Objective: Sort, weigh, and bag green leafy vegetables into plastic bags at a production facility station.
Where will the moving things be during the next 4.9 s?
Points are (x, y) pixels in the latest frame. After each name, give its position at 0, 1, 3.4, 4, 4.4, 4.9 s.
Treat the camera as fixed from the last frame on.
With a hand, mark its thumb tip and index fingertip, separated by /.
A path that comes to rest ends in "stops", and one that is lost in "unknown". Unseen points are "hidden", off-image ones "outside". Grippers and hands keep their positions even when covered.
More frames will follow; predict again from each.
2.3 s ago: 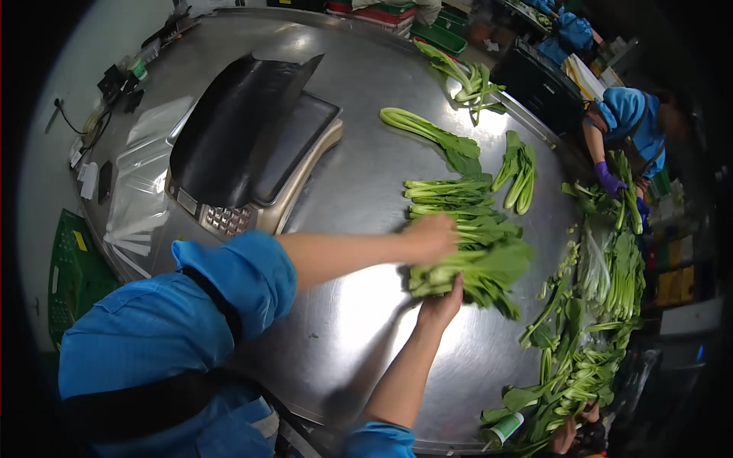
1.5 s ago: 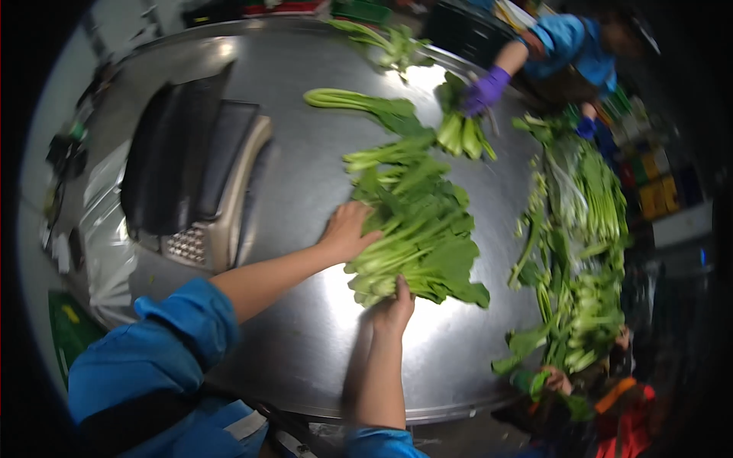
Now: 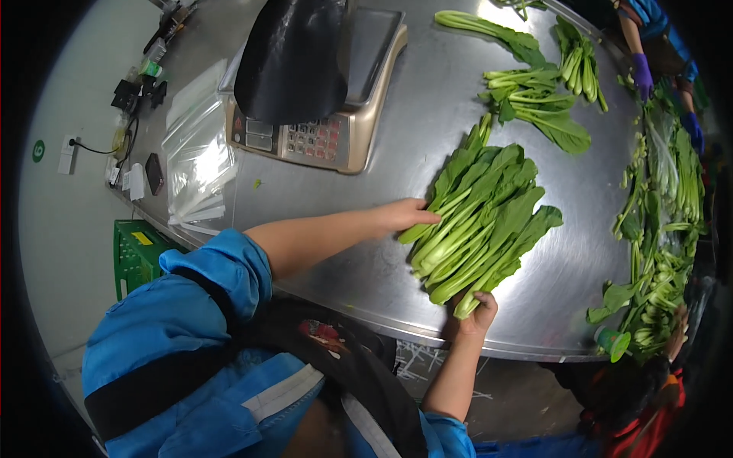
large bunch of leafy greens: (479, 227) (474, 235) (460, 253) (344, 290) (285, 20) (295, 58)
single green leaf: hidden hidden hidden (351, 102) (351, 102) (388, 129)
left hand: (439, 217)/(440, 217) (438, 220)/(438, 193) (416, 265)/(436, 233) (326, 220)/(320, 191) (302, 23)/(280, 16) (284, 91)/(295, 89)
right hand: (477, 296)/(478, 266) (464, 293)/(474, 267) (409, 242)/(443, 204) (368, 161)/(406, 114) (326, 37)/(368, 6) (415, 142)/(440, 125)

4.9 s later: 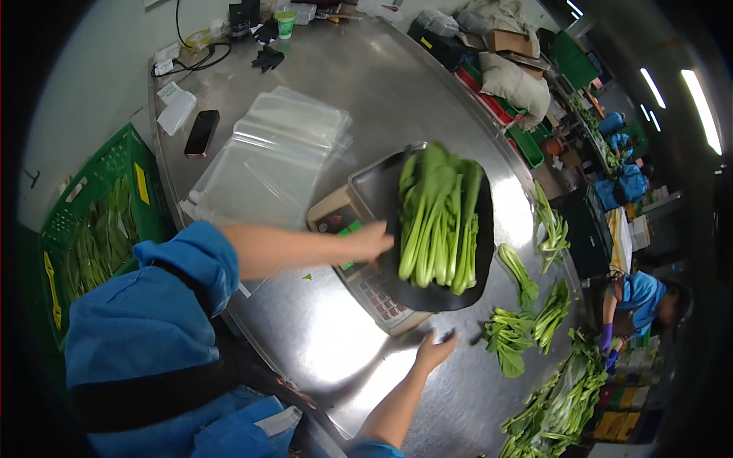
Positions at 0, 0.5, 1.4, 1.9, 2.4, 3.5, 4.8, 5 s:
large bunch of leafy greens: (439, 220) (439, 220) (439, 220) (439, 220) (439, 220) (439, 220) (389, 316) (430, 316)
black plastic wrapping sheet: (447, 246) (447, 246) (447, 246) (447, 246) (447, 246) (447, 246) (397, 332) (383, 343)
broad-leafed green stalk: hidden hidden hidden (492, 238) (502, 319) (562, 253) hidden hidden
single green leaf: (438, 326) (433, 334) (443, 364) stops
left hand: (396, 240)/(397, 238) (332, 374)/(339, 370) (397, 271)/(403, 273) (415, 306)/(425, 294) (436, 397)/(449, 370) (358, 391)/(365, 386) (407, 270)/(408, 278) (406, 337)/(405, 306)
right hand: (434, 329)/(455, 330) (418, 348)/(431, 343) (466, 297)/(478, 292) (481, 329)/(495, 322) (428, 402)/(438, 391) (507, 309)/(527, 301) (446, 345)/(439, 328) (391, 352)/(437, 330)

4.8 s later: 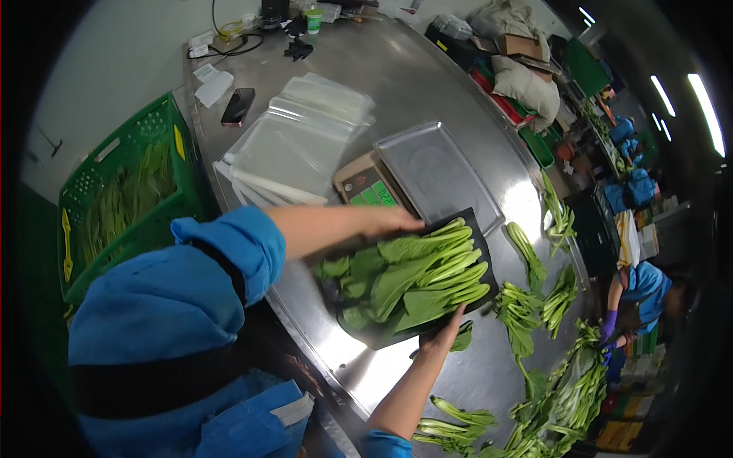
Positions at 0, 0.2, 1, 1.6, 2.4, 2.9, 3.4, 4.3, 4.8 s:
large bunch of leafy greens: (407, 275) (445, 273) (349, 311) (315, 268) (306, 231) (306, 267) (292, 234) (249, 247) (265, 226)
black plastic wrapping sheet: (415, 284) (397, 294) (289, 315) (254, 287) (252, 259) (256, 280) (239, 252) (205, 256) (198, 177)
clear plastic bag: hidden hidden (287, 144) (322, 133) (313, 150) (287, 224) (306, 206) (250, 244) (248, 207)
left hand: (425, 225)/(426, 236) (423, 288)/(422, 263) (279, 186)/(282, 182) (295, 122)/(294, 126) (301, 142)/(301, 141) (289, 224)/(290, 225) (272, 183)/(280, 195) (197, 239)/(197, 255) (226, 123)/(220, 153)
right hand: (460, 302)/(453, 290) (408, 303)/(451, 286) (302, 344)/(355, 339) (284, 312)/(325, 293) (277, 277)/(313, 254) (272, 325)/(294, 317) (259, 281)/(292, 268) (293, 315)/(290, 320) (273, 175)/(294, 169)

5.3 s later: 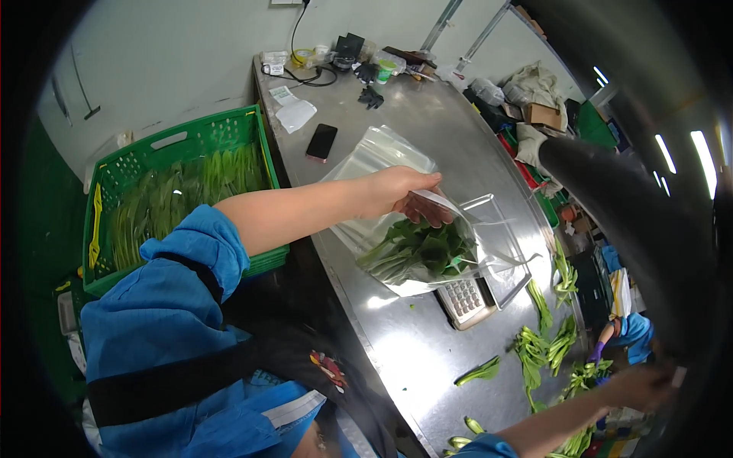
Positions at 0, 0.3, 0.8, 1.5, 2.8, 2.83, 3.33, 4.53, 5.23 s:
large bunch of leafy greens: (421, 250) (420, 256) (391, 258) (409, 295) (369, 307) (369, 307) (368, 313) (219, 173) (231, 191)
black plastic wrapping sheet: (636, 229) (497, 245) stops
clear plastic bag: (433, 246) (431, 251) (384, 227) (401, 266) (347, 322) (347, 322) (363, 319) (216, 172) (234, 196)
left hand: (439, 176)/(447, 205) (408, 184)/(413, 218) (304, 122)/(332, 133) (295, 143)/(330, 162) (270, 336)/(282, 325) (266, 334)/(281, 320) (321, 304)/(317, 307) (191, 207)/(188, 163) (216, 203)/(213, 191)
right hand: (648, 358)/(654, 356) (441, 307)/(474, 282) (420, 290)/(422, 276) (453, 322)/(456, 311) (329, 456)/(334, 444) (332, 456)/(339, 444) (386, 368)/(377, 375) (275, 160)/(238, 150) (234, 216)/(246, 194)

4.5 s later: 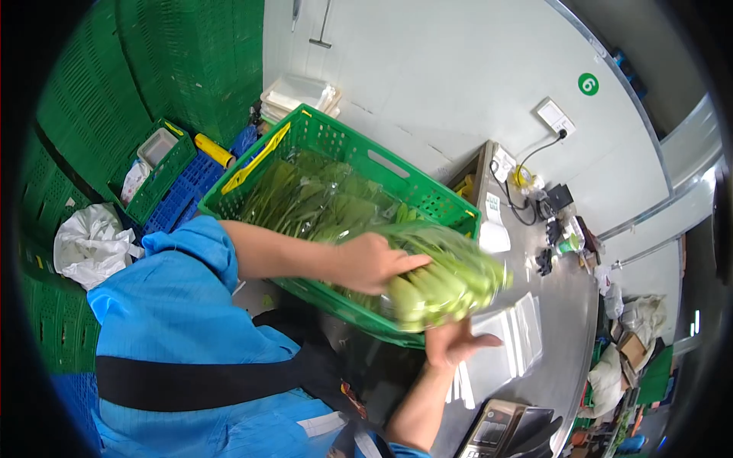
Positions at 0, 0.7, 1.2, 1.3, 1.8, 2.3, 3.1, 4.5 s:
large bunch of leafy greens: (433, 275) (400, 255) (403, 249) (403, 249) hidden hidden hidden hidden
clear plastic bag: (433, 273) (399, 261) (397, 252) (397, 252) hidden hidden hidden hidden
left hand: (394, 289)/(429, 258) (385, 259)/(389, 243) (405, 222)/(410, 216) (439, 228)/(445, 222) outside outside outside outside
right hand: (499, 341)/(470, 283) (395, 292)/(417, 281) (405, 455)/outside outside outside outside outside outside

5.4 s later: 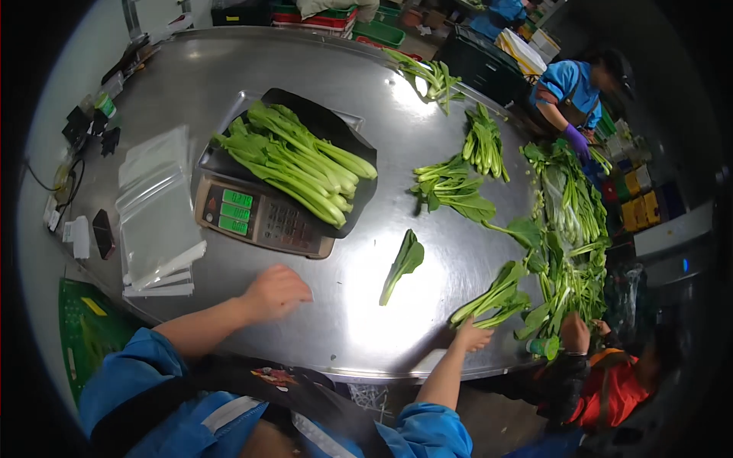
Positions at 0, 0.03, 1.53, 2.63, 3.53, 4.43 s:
black plastic wrapping sheet: (315, 155) (315, 155) (297, 174) (297, 342) (207, 291) (242, 344)
bunch of thick-stemmed greens: (295, 160) (295, 160) (298, 178) (298, 323) (179, 254) (223, 324)
clear plastic bag: hidden hidden hidden (158, 216) (146, 251) (160, 281)
left hand: (299, 297)/(304, 296) (302, 307)/(308, 307) (290, 227)/(286, 216) (173, 243)/(175, 240) (165, 266)/(166, 261) (177, 271)/(181, 264)
right hand: (471, 316)/(492, 328) (473, 317)/(493, 331) (348, 219)/(336, 213) (298, 374)/(328, 337) (196, 304)/(198, 268) (245, 371)/(256, 360)

